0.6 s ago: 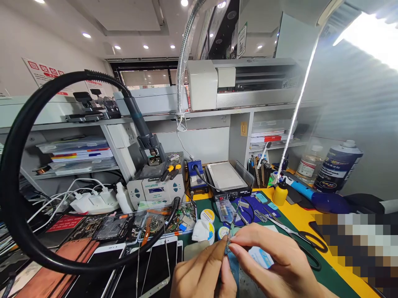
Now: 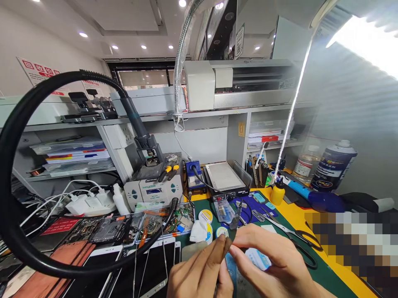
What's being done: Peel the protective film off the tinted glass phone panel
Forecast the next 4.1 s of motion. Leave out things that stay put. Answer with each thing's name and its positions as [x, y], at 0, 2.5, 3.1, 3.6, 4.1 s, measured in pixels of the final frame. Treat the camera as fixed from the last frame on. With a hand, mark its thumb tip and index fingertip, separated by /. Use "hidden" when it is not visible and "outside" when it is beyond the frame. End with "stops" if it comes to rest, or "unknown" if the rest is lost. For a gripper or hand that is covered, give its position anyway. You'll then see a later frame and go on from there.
tinted glass phone panel: [231, 235] hidden [212, 236] [219, 243] [221, 251]
clear protective film: hidden hidden [251, 224] [273, 264] outside
right hand: [235, 248]/[227, 251] [242, 243]/[238, 247] [254, 219]/[257, 226] [283, 267]/[282, 274] outside

